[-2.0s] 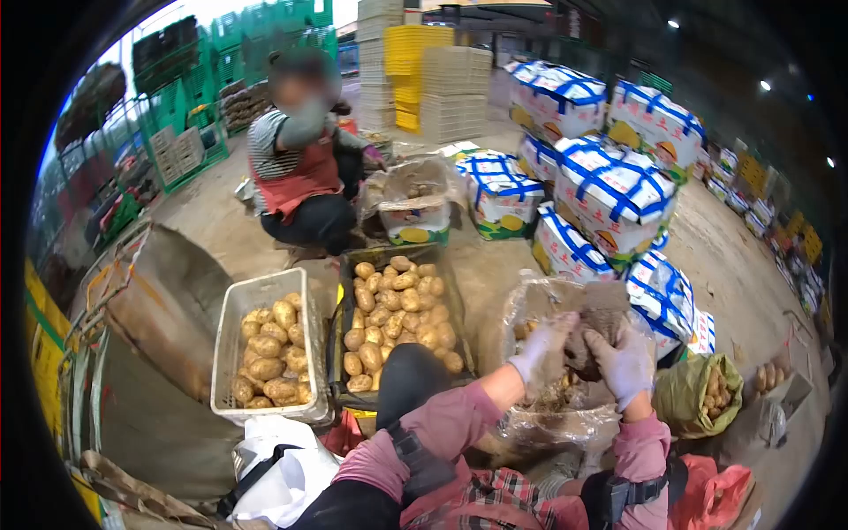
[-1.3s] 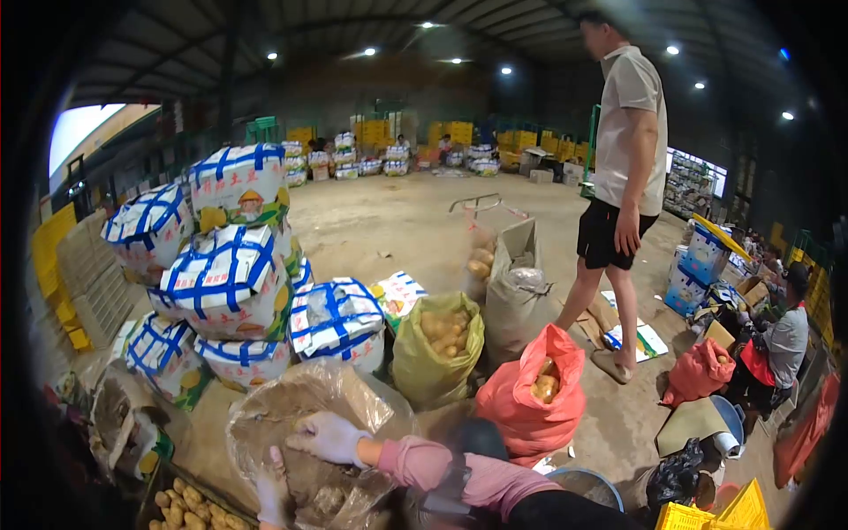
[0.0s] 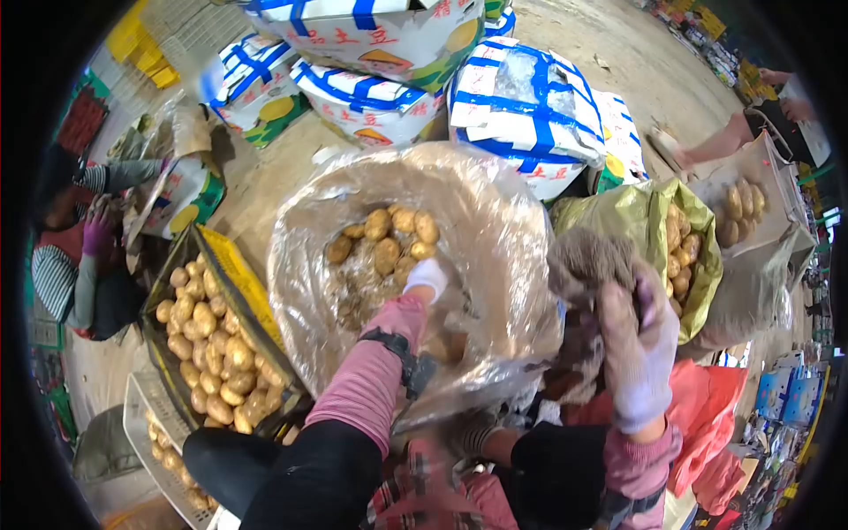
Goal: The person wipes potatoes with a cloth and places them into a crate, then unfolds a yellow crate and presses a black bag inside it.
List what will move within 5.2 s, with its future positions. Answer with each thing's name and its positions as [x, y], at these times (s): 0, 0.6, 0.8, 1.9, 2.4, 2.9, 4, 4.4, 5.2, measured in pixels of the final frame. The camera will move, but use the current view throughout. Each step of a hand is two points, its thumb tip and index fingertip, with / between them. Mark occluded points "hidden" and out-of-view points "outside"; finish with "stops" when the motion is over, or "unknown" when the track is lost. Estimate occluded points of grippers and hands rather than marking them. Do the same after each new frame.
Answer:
brown wiping cloth: [590, 272] [567, 260] [494, 300] [259, 301] [268, 308] [273, 323] [265, 323] [289, 345] [359, 341]
large oval potato: hidden [431, 259] [318, 345] [265, 359] [226, 366] [271, 367] [266, 367] [126, 466] hidden
left hand: [446, 271]/[435, 270] [421, 245]/[441, 252] [262, 321]/[335, 304] [224, 345]/[270, 320] [192, 343]/[231, 334] [230, 337]/[279, 343] [246, 367]/[275, 343] [99, 465]/[110, 441] [109, 450]/[116, 424]
right hand: [600, 290]/[613, 261] [558, 292]/[590, 235] [466, 351]/[536, 238] [247, 300]/[251, 271] [244, 312]/[252, 255] [253, 337]/[262, 290] [268, 342]/[260, 299] [278, 354]/[262, 315] [343, 381]/[351, 274]

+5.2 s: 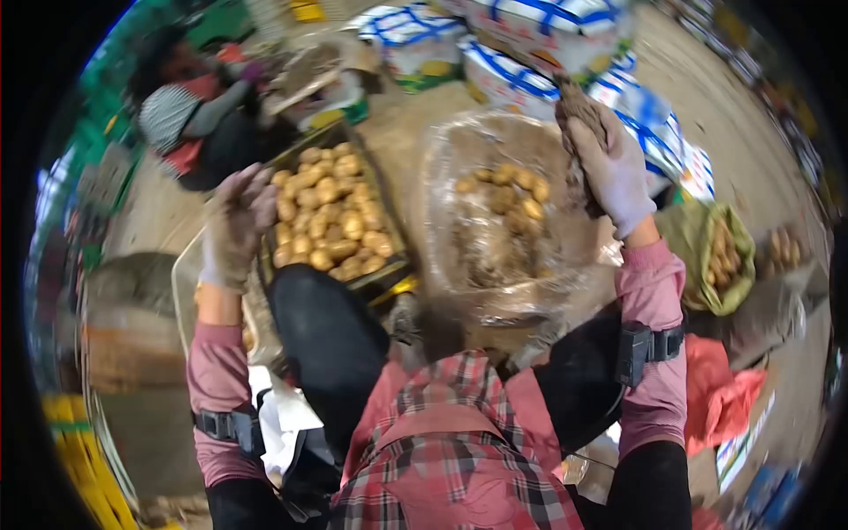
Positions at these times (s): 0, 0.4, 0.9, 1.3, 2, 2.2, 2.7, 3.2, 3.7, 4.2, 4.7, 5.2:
brown wiping cloth: [578, 122] [653, 158] [656, 171] [640, 147] [619, 134] [587, 138] [528, 179] [508, 201] [529, 171] [475, 169] [520, 181] [479, 185]
plump yellow potato: hidden hidden hidden hidden [536, 173] [500, 155] [460, 194] [468, 189] [461, 196] [460, 216] [276, 268] [302, 242]
left hand: [233, 179]/[258, 168] [540, 228]/[539, 230] [537, 244]/[544, 235] [543, 253]/[545, 242] [524, 150]/[544, 164] [464, 127]/[512, 131] [419, 155]/[477, 158] [438, 159]/[461, 161] [435, 166]/[473, 164] [444, 169]/[478, 169] [269, 247]/[268, 235] [311, 238]/[294, 231]
right hand: [572, 126]/[578, 103] [650, 167]/[657, 150] [653, 179]/[663, 168] [636, 159]/[646, 144] [612, 148]/[623, 129] [576, 151]/[587, 122] [520, 175]/[527, 144] [496, 208]/[504, 166] [513, 188]/[526, 149] [487, 211]/[483, 178] [531, 163]/[533, 143] [485, 180]/[487, 162]

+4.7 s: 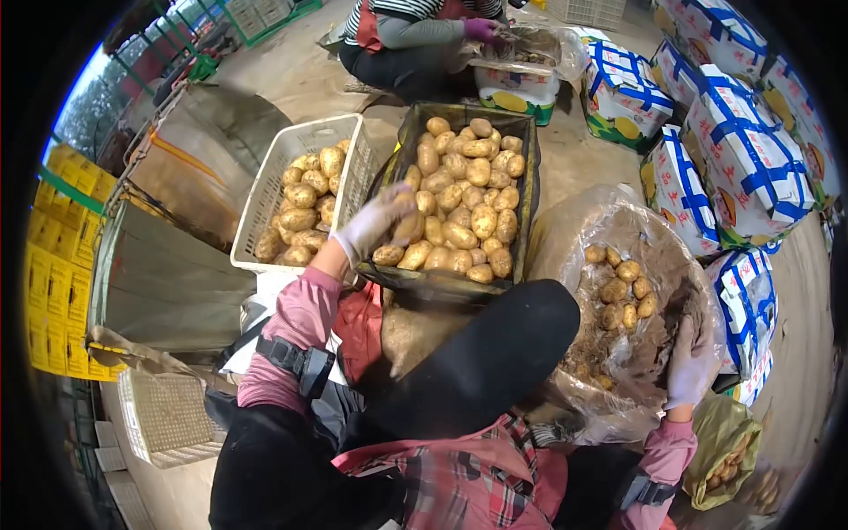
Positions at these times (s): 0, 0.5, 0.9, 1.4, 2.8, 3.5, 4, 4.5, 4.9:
brown wiping cloth: [669, 325] [638, 300] [636, 291] [673, 295] [746, 366] [745, 372] [749, 364] [746, 365] [715, 349]
plump yellow potato: [405, 225] [434, 208] hidden hidden hidden hidden hidden hidden hidden
round dirt-speckled potato: hidden hidden hidden hidden hidden hidden hidden [634, 369] [686, 309]
smooth yellow potato: hidden hidden hidden hidden hidden hidden hidden [645, 347] [681, 281]
left hand: [415, 203]/[417, 187] [446, 212]/[431, 191] [486, 188]/[470, 163] [502, 195]/[495, 172] [591, 375]/[594, 367] [578, 380]/[597, 371] [578, 374]/[593, 364] [640, 354]/[642, 346] [685, 268]/[695, 285]
right hand: [688, 321]/[699, 303] [647, 302]/[656, 286] [643, 298]/[651, 284] [678, 306]/[688, 294] [740, 384]/[748, 372] [732, 380]/[756, 364] [741, 370]/[758, 355] [740, 370]/[753, 359] [709, 358]/[729, 324]

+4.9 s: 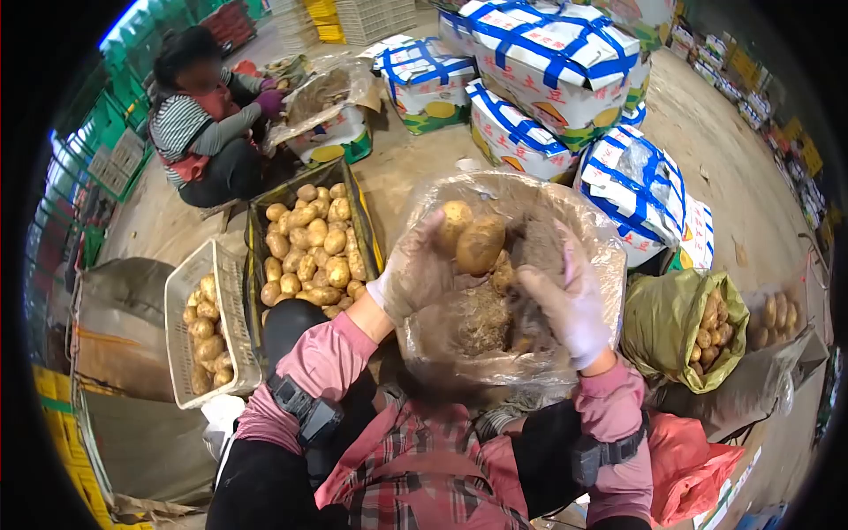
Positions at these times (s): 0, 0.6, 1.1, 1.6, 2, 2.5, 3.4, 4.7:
brown wiping cloth: [538, 258] [470, 273] [472, 220] [434, 226] [476, 242] [480, 249] [442, 243] [488, 260]
round dirt-speckled potato: [480, 245] [441, 221] [440, 225] [421, 234] [446, 233] [446, 247] hidden [451, 241]
smooth yellow potato: [453, 225] [410, 224] [426, 273] [425, 287] [435, 284] [428, 294] hidden [445, 297]
left hand: [441, 214]/[479, 216] [385, 213]/[413, 213] [428, 232]/[443, 221] [425, 239]/[443, 224] [441, 237]/[447, 224] [450, 253]/[462, 232] [447, 275]/[441, 249] [465, 264]/[461, 226]
right hand: [525, 274]/[548, 223] [461, 229]/[459, 202] [454, 228]/[471, 193] [427, 243]/[434, 206] [476, 207]/[473, 189] [478, 214]/[483, 210] [438, 259]/[433, 230] [478, 225]/[488, 216]

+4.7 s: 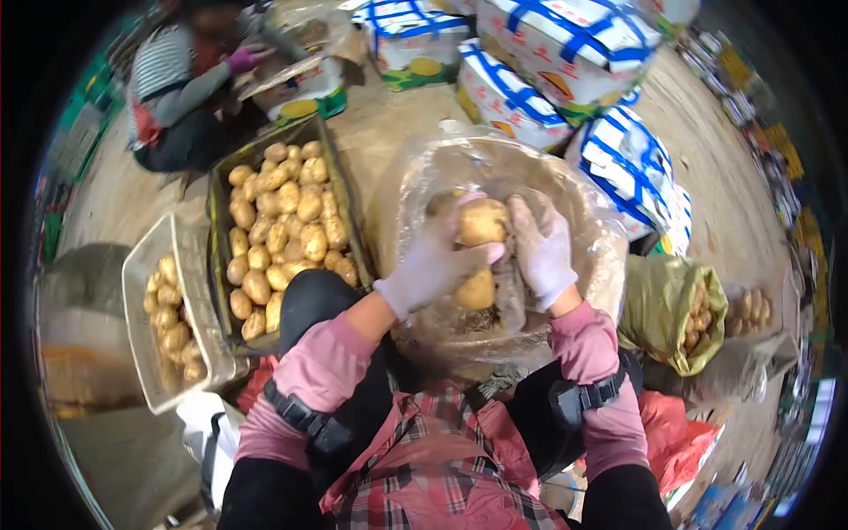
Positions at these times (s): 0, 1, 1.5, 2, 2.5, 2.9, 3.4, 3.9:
brown wiping cloth: [517, 245] [498, 237] [455, 229] [478, 237] [495, 243] [471, 234] [477, 230] [491, 216]
round dirt-speckled potato: [482, 223] [282, 278] hidden hidden hidden hidden hidden hidden
smooth yellow potato: [473, 286] [279, 308] [279, 293] [280, 272] [267, 306] hidden hidden hidden
left hand: [503, 252]/[490, 205] [284, 280]/[273, 267] [312, 255]/[302, 263] [253, 267]/[279, 255] [281, 306]/[266, 292] [292, 292]/[273, 276] [276, 282]/[259, 274] [286, 247]/[279, 232]
right hand: [512, 206]/[516, 195] [512, 219]/[511, 210] [460, 217]/[463, 205] [471, 239]/[468, 195] [497, 233]/[501, 203] [483, 227]/[484, 198] [485, 232]/[495, 200] [514, 241]/[513, 204]

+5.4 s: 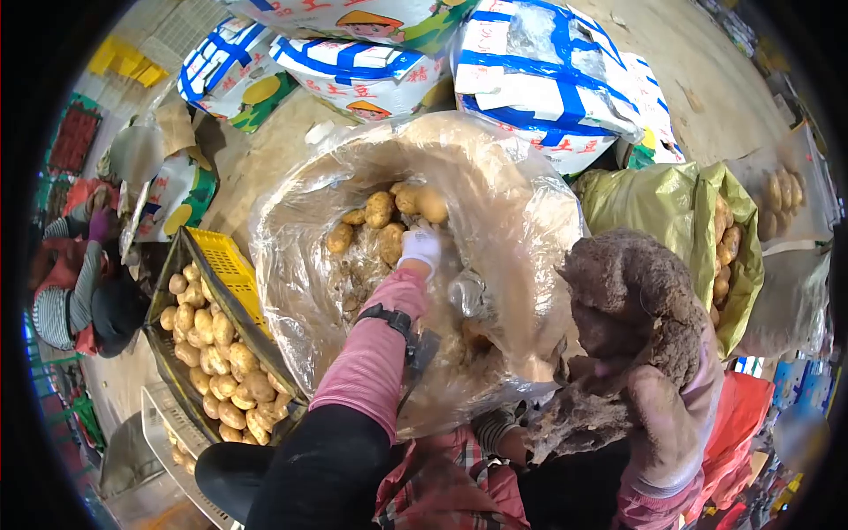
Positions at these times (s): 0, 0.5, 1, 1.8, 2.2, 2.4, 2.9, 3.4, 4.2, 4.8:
brown wiping cloth: [629, 311] [590, 377] [336, 524] outside outside [355, 476] [523, 529] [658, 364] [665, 328] [377, 478]
oblong golden potato: hidden [386, 283] [358, 367] [325, 495] [325, 491] [330, 505] [322, 433] [383, 386] [439, 340] [280, 468]
golden-brown potato: hidden hidden hidden hidden hidden hidden [405, 446] [437, 376] [463, 314] [335, 513]
left hand: [436, 253]/[426, 232] [334, 263]/[417, 262] [321, 463]/[343, 417] [289, 487]/[353, 487] [275, 481]/[344, 476] [273, 491]/[346, 493] [286, 426]/[333, 412] [445, 315]/[435, 325] [467, 324]/[466, 330] [285, 506]/[286, 437]
right hand: [625, 372]/[650, 287] [553, 429]/[596, 331] outside/[300, 498] outside/[305, 501] outside/[314, 510] [330, 492]/[317, 434] outside/[566, 468] [667, 381]/[672, 304] [659, 357]/[655, 277] [345, 522]/[369, 409]

